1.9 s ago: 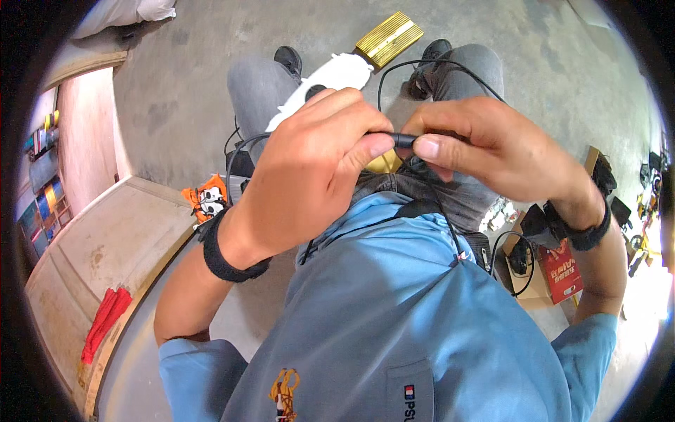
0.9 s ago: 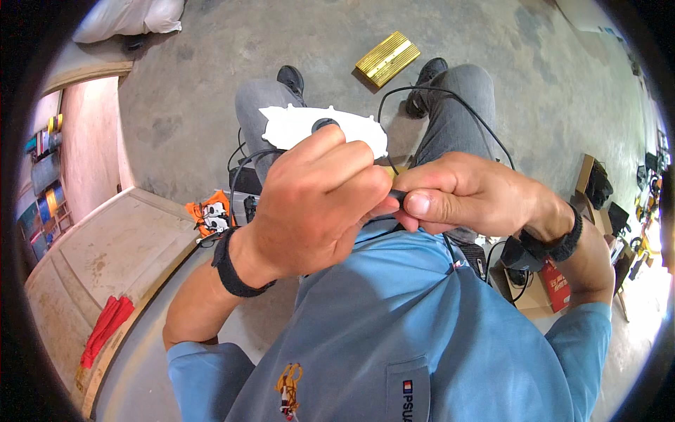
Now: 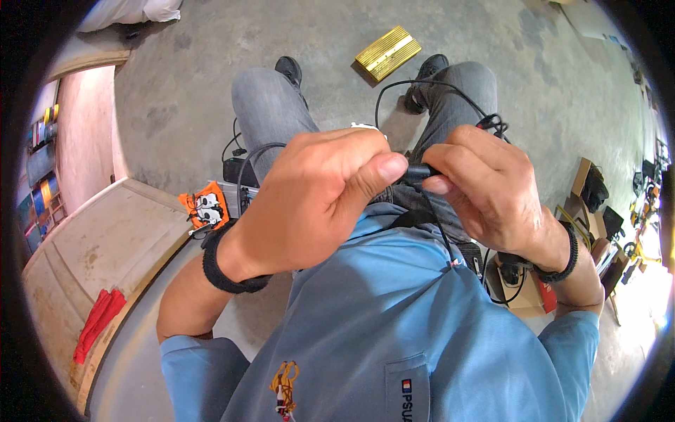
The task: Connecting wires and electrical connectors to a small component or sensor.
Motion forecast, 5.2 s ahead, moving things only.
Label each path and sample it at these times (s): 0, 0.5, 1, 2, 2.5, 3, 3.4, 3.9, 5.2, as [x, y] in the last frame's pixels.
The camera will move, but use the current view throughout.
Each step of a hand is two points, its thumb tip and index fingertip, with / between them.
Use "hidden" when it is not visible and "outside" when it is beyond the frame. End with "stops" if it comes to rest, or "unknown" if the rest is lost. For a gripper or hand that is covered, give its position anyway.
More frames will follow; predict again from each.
white plastic module with black lead: [361, 127] [385, 130] hidden hidden [296, 145] [296, 135] [306, 114] [419, 119] [302, 69]
black splitter cable with red-tipped connectors: [424, 172] [432, 179] [435, 184] [470, 210] [441, 183] [436, 159] [426, 110] [467, 188] [439, 106]
left hand: [405, 161]/[358, 178] [411, 171]/[377, 181] [408, 172]/[392, 197] [436, 190]/[433, 229] [408, 200]/[397, 184] [401, 175]/[394, 163] [400, 126]/[394, 114] [437, 210]/[416, 185] [412, 110]/[399, 106]
right hand: [426, 186]/[436, 168] [443, 172]/[439, 205] [446, 188]/[423, 202] [503, 217]/[455, 235] [448, 202]/[462, 190] [441, 174]/[462, 164] [429, 130]/[449, 121] [478, 229]/[477, 201] [435, 119]/[450, 111]

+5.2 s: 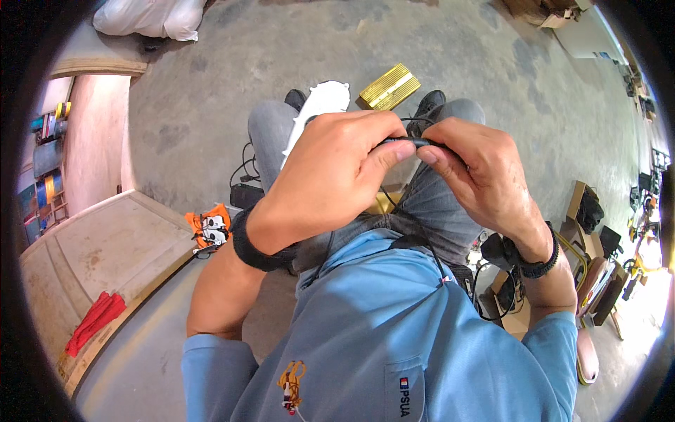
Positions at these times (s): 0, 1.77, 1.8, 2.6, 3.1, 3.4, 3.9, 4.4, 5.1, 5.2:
white plastic module with black lead: [317, 111] [346, 142] [346, 141] [342, 112] [387, 92] [335, 69] [312, 43] [339, 18] [336, 21] [341, 24]
black splitter cable with red-tipped connectors: [426, 143] [437, 205] [437, 204] [431, 178] [442, 158] [406, 144] [389, 125] [383, 88] [364, 93] [364, 94]
left hand: [403, 147]/[394, 144] [408, 222]/[408, 213] [408, 223]/[407, 215] [376, 133]/[399, 150] [369, 106]/[386, 122] [338, 65]/[363, 67] [332, 44]/[338, 43] [339, 19]/[352, 21] [339, 24]/[348, 26] [340, 26]/[349, 28]
right hand: [422, 154]/[435, 147] [449, 208]/[425, 216] [450, 210]/[426, 217] [443, 178]/[424, 193] [422, 123]/[417, 138] [374, 99]/[369, 113] [352, 70]/[347, 90] [364, 51]/[365, 68] [352, 48]/[342, 57] [351, 49]/[343, 58]

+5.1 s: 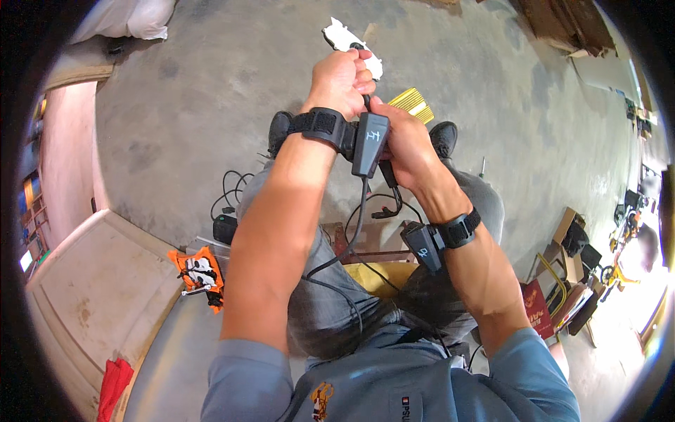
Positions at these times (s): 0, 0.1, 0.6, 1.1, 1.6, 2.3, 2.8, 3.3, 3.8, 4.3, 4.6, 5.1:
white plastic module with black lead: [352, 45] [358, 49] [364, 45] [370, 43] [367, 23] [329, 68] [343, 68] [346, 66] [349, 68] [307, 72] [348, 89] [390, 91]
black splitter cable with red-tipped connectors: [388, 174] [387, 174] [380, 103] [386, 111] [405, 153] [399, 109] [401, 106] [402, 101] [402, 99] [395, 62] [426, 66] [421, 64]
left hand: [356, 50]/[368, 55] [357, 52]/[369, 57] [364, 49]/[372, 55] [370, 43]/[379, 50] [361, 34]/[375, 42] [371, 109]/[371, 103] [382, 105]/[378, 104] [384, 97]/[384, 102] [378, 85]/[375, 108] [347, 81]/[355, 91] [376, 118]/[379, 109] [355, 72]/[360, 67]
right hand: [376, 99]/[361, 114] [374, 99]/[362, 115] [374, 107]/[377, 119] [380, 121]/[390, 131] [398, 107]/[389, 131] [391, 112]/[395, 111] [410, 98]/[405, 118] [411, 89]/[412, 120] [410, 86]/[403, 111] [402, 87]/[392, 100] [417, 71]/[399, 72] [415, 77]/[395, 95]

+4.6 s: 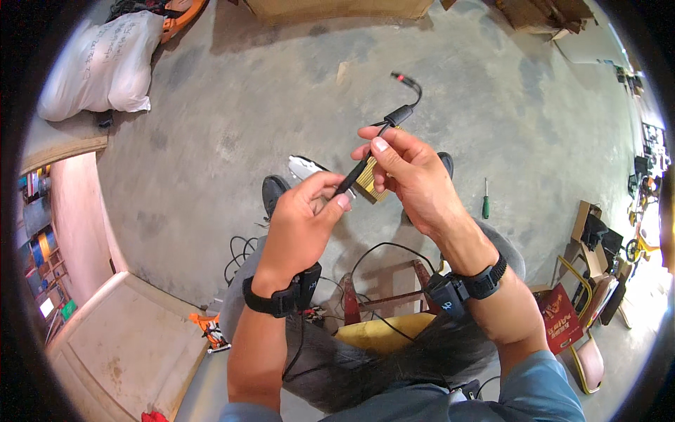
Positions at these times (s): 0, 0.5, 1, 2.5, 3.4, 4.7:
white plastic module with black lead: [310, 171] [348, 173] [341, 219] [329, 200] [331, 199] [354, 185]
black splitter cable with red-tipped connectors: [388, 123] [377, 129] [337, 177] [333, 189] [335, 186] [334, 202]
left hand: [344, 198]/[347, 184] [306, 160]/[314, 147] [302, 151]/[308, 123] [300, 153]/[302, 154] [309, 155]/[306, 149] [321, 168]/[313, 172]
right hand: [376, 137]/[360, 137] [372, 149]/[355, 174] [347, 195]/[356, 212] [346, 206]/[354, 208] [347, 201]/[356, 206] [349, 216]/[352, 209]

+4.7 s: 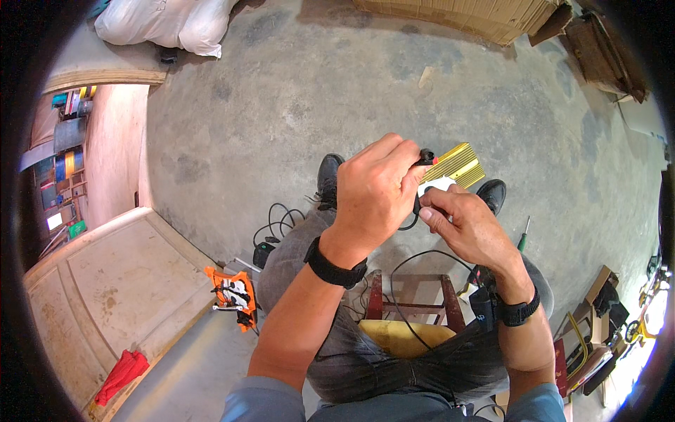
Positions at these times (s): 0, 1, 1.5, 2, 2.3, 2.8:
black splitter cable with red-tipped connectors: [418, 197] [416, 199] [458, 148] [411, 143] [392, 155] [392, 158]
left hand: [419, 162]/[412, 164] [423, 162]/[415, 165] [404, 144]/[409, 140] [451, 196]/[458, 179] [455, 205]/[465, 187] [458, 209]/[469, 191]
right hand: [425, 215]/[426, 209] [423, 218]/[425, 214] [459, 167]/[445, 178] [458, 165]/[449, 168] [453, 175]/[445, 170] [450, 177]/[442, 174]

